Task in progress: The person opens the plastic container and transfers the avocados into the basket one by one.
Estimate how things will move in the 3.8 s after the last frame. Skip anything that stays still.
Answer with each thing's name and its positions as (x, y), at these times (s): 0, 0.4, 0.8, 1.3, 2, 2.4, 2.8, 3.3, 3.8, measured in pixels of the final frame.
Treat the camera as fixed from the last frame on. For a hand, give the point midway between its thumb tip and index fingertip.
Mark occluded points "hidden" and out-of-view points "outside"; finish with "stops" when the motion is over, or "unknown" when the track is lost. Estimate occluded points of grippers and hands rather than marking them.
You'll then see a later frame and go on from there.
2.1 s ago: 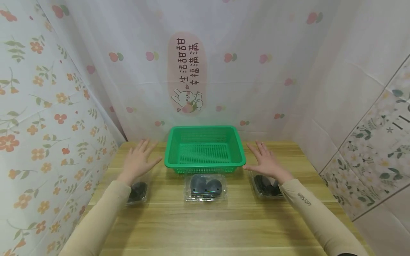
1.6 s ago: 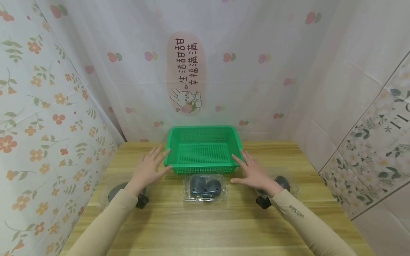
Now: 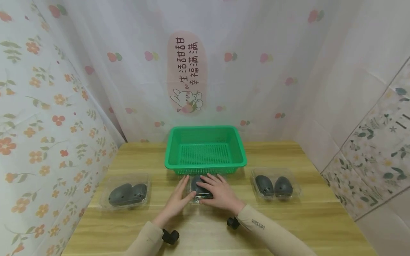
left hand: (193, 184) (191, 188) (194, 192) stops
right hand: (200, 194) (200, 193) (201, 192) (201, 192) (201, 192) (202, 191) (202, 191) (203, 186) (204, 184)

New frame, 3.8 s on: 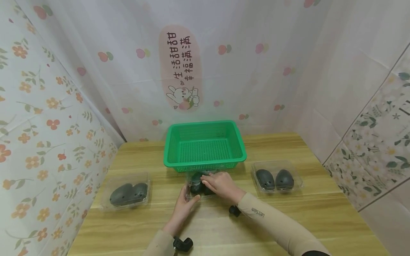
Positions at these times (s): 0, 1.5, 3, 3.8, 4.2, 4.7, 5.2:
clear plastic clamshell container: (206, 186) (202, 194) (202, 197) (205, 197) (208, 196) (210, 194) (212, 194)
left hand: (196, 189) (190, 194) (181, 193) (180, 186) (181, 184) stops
right hand: (203, 181) (200, 186) (213, 174) (230, 172) (236, 176) (241, 182) (242, 183)

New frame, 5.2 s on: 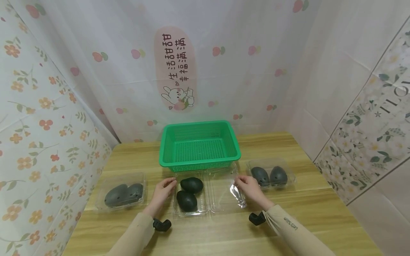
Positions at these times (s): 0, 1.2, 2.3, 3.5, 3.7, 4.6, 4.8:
right hand: (237, 181) (240, 188) (238, 192) (214, 177) (206, 180) (193, 186) (193, 186)

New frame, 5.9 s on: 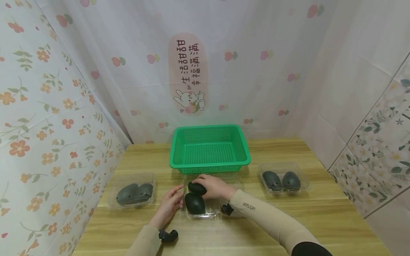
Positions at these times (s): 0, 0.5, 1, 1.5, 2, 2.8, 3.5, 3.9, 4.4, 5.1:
dark green avocado: (198, 188) (198, 190) (198, 190) (197, 189) (199, 188) (200, 187) (201, 185) (202, 184) (203, 181) (202, 179)
right hand: (198, 191) (197, 192) (196, 192) (196, 191) (198, 189) (199, 189) (200, 188) (202, 186) (203, 184) (201, 181)

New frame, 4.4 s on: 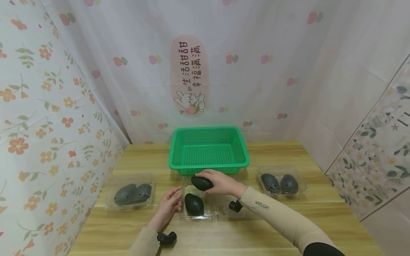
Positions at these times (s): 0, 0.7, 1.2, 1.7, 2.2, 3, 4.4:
dark green avocado: (202, 183) (201, 180) (204, 171) (206, 164) (209, 157) (214, 151) (221, 152)
right hand: (202, 185) (201, 182) (203, 174) (205, 166) (209, 159) (214, 153) (220, 153)

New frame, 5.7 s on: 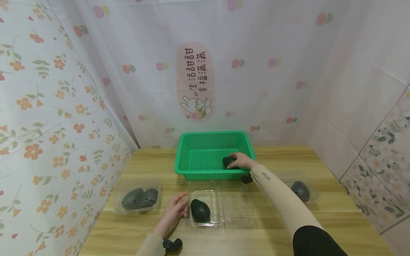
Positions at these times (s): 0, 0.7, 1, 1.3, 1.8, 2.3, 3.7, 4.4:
right hand: (230, 162) (231, 166) (232, 167) (231, 166) (231, 162) (225, 162) (196, 206) (195, 208)

